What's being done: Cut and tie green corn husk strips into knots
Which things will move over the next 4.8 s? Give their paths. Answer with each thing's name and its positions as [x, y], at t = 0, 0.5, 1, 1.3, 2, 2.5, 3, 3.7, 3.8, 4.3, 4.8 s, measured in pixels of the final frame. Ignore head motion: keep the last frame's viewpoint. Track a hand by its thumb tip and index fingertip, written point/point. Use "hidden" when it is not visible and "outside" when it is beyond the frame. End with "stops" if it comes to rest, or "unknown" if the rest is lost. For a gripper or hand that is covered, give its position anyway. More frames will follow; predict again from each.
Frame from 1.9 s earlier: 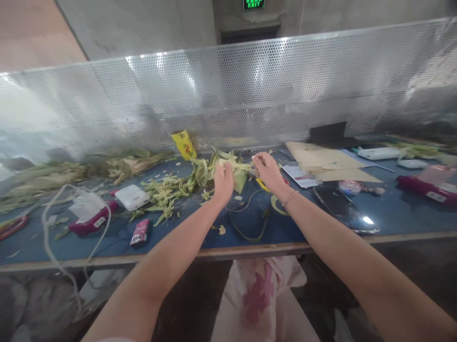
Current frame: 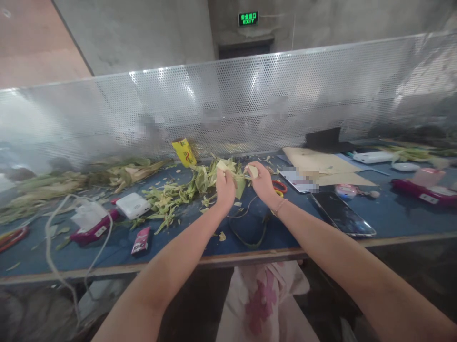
left hand: [228, 169]/[229, 174] [235, 173]/[234, 176] [231, 169]/[232, 172] [228, 167]/[229, 171] [238, 175]/[238, 176] unknown
right hand: [249, 168]/[247, 171] [248, 175]/[242, 177] [248, 168]/[247, 171] [247, 163]/[247, 171] [245, 173]/[247, 180] [246, 168]/[249, 175] unknown

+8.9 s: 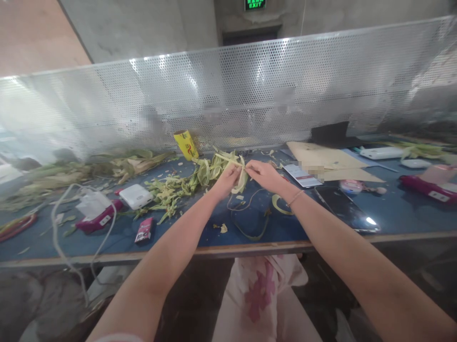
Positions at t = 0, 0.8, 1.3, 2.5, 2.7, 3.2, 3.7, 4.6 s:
left hand: [244, 166]/[241, 172] [243, 175]/[243, 174] [246, 174]/[242, 173] [243, 168]/[239, 167] [247, 171]/[245, 167] [240, 161]/[237, 171] unknown
right hand: [247, 171]/[247, 175] [248, 172]/[247, 176] [248, 172]/[248, 177] [244, 168]/[244, 170] [246, 166]/[245, 169] [245, 164]/[246, 168] [248, 161]/[251, 168] [245, 171]/[251, 175]

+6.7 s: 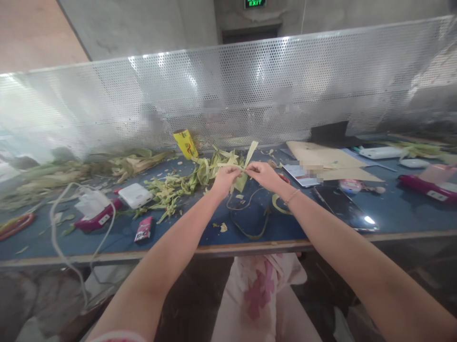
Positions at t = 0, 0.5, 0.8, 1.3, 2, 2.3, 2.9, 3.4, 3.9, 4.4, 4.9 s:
left hand: [242, 172]/[241, 173] [242, 169]/[239, 171] [241, 170]/[239, 170] [241, 169]/[239, 170] [243, 168]/[243, 170] [250, 172]/[249, 172] [240, 166]/[240, 173] [241, 163]/[241, 169] [234, 167]/[236, 163] [243, 168]/[245, 163] [242, 167]/[246, 171]
right hand: [247, 172]/[248, 176] [245, 170]/[245, 173] [246, 170]/[245, 172] [245, 169]/[244, 172] [244, 166]/[246, 172] [246, 166]/[251, 172] [242, 166]/[247, 172] [241, 162]/[244, 167] [251, 162]/[253, 162] [246, 163]/[247, 165] [255, 159]/[258, 146]

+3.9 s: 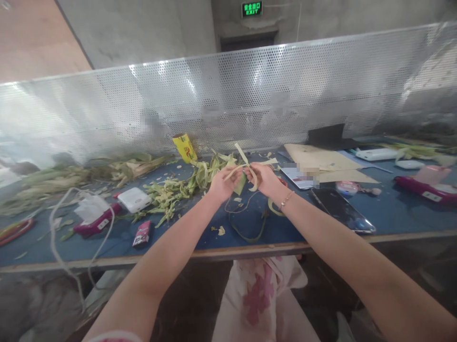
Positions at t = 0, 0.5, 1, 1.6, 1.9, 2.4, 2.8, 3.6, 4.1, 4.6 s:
pale green corn husk strips: [246, 166] [241, 168] [241, 173] [244, 170] [243, 171] [241, 173] [240, 174] [244, 171] stops
left hand: [232, 171]/[234, 167] [241, 172]/[243, 167] [240, 171]/[244, 174] [245, 175]/[245, 173] [243, 171]/[241, 175] [239, 170]/[235, 174] [237, 170]/[234, 174] [242, 172]/[240, 172] [247, 175]/[243, 177] [244, 177]/[243, 177]
right hand: [249, 165]/[251, 165] [243, 166]/[244, 169] [252, 163]/[255, 150] [247, 164]/[250, 164] [246, 168]/[249, 166] [245, 172]/[243, 175] [243, 179]/[238, 175] [247, 168]/[247, 172] [246, 170]/[248, 172] [241, 170]/[252, 169]

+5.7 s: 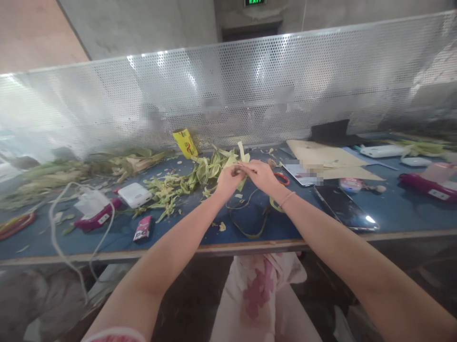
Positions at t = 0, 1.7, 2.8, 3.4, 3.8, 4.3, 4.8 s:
pale green corn husk strips: [242, 164] [242, 175] [245, 173] [244, 174] [247, 172] stops
right hand: [243, 168]/[236, 167] [244, 175]/[241, 176] [247, 171]/[248, 173] [246, 173]/[245, 174] [252, 164]/[252, 171] [256, 161]/[255, 167] [257, 161]/[253, 165]

